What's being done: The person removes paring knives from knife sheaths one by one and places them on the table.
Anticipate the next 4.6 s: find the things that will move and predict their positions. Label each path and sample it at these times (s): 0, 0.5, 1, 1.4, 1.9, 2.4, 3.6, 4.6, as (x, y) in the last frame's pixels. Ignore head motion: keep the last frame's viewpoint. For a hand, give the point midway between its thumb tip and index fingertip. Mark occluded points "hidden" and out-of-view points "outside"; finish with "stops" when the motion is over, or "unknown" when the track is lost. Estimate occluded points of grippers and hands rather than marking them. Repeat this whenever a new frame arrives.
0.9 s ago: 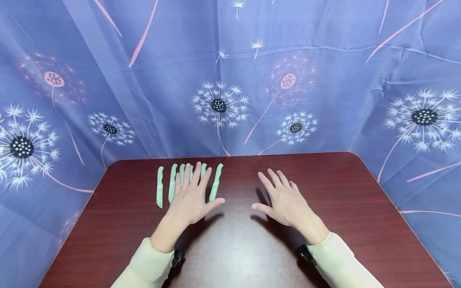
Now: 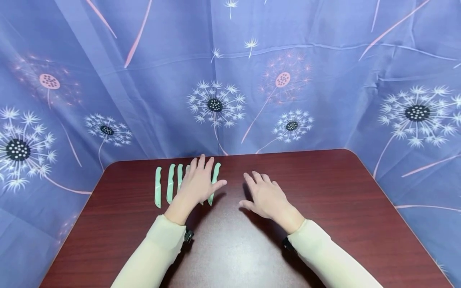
green-handled paring knife: (215, 177) (215, 177) (217, 180) (219, 181) (221, 184) (225, 185) (233, 182) (240, 171)
mint green knife sheath: (211, 197) (211, 197) (211, 197) (212, 197) (218, 196) (225, 195) (232, 186) (243, 176)
right hand: (244, 188) (240, 189) (239, 191) (236, 192) (229, 195) (226, 197) (235, 193) (247, 182)

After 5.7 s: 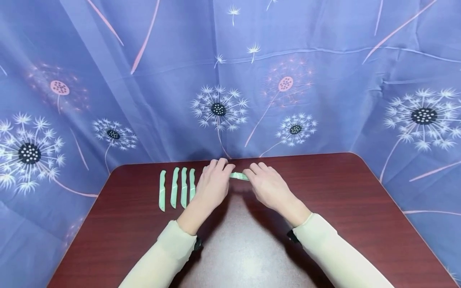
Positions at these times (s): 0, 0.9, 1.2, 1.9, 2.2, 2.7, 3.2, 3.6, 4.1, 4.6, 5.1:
left hand: (231, 171) (233, 181) (232, 183) stops

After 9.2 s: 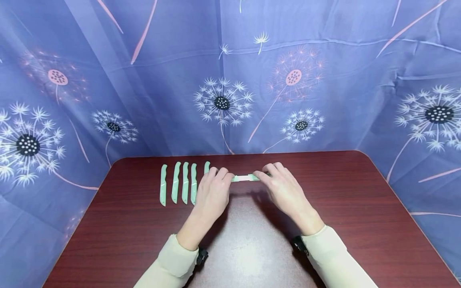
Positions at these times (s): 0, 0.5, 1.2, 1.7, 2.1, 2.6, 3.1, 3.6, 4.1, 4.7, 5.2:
green-handled paring knife: (236, 178) (236, 178) (235, 178) (233, 177) (232, 176) (236, 173) (249, 169) (262, 168) (273, 166) (279, 168) (282, 167)
mint green knife sheath: (255, 178) (256, 177) (258, 176) (260, 175) (264, 173) (273, 170) (286, 168) (298, 168) (307, 168) (312, 169) (312, 171)
left hand: (231, 179) (230, 179) (229, 179) (228, 179) (226, 178) (232, 177) (245, 177) (258, 175) (269, 172) (275, 172) (278, 171)
right hand: (263, 178) (263, 176) (264, 177) (267, 175) (272, 174) (283, 172) (294, 172) (305, 172) (315, 172) (322, 172) (317, 174)

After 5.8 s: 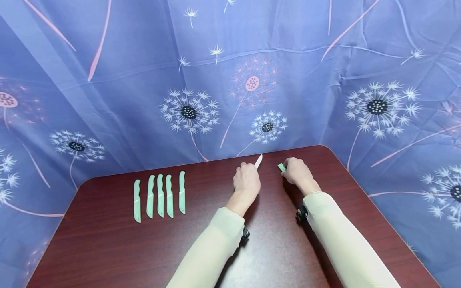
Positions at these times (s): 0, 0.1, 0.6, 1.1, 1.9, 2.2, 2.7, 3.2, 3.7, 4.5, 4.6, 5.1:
green-handled paring knife: (256, 167) (256, 167) (262, 167) (265, 163) (275, 169) (276, 177) (273, 175) stops
green paring knife with sheath: (182, 192) (182, 192) (182, 192) (182, 192) (182, 192) (182, 192) (182, 192) (182, 192) (182, 192) (182, 192) (182, 192) (171, 206)
left hand: (253, 173) (254, 173) (260, 172) (267, 170) (278, 173) (275, 168) (258, 166) (235, 168) (213, 173) (191, 176) (190, 175) (187, 172)
right hand: (286, 170) (286, 170) (288, 169) (289, 166) (289, 165) (287, 166) (279, 167) (260, 171) (238, 181) (221, 194) (220, 196) (215, 198)

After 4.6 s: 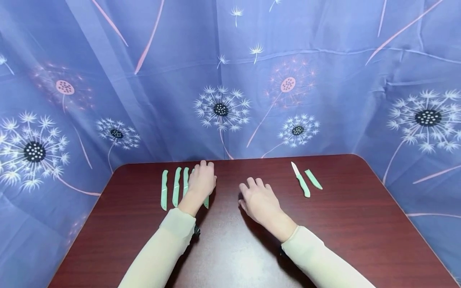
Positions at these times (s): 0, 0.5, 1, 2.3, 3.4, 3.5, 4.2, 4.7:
green paring knife with sheath: (206, 201) (205, 200) (213, 195) (223, 194) (230, 191) (230, 192) (235, 180) (237, 176)
left hand: (216, 171) (213, 168) (213, 169) (218, 177) (225, 187) (225, 186) (230, 175) (230, 174)
right hand: (244, 195) (239, 197) (237, 196) (233, 201) (245, 195) (246, 195) (251, 181) (255, 177)

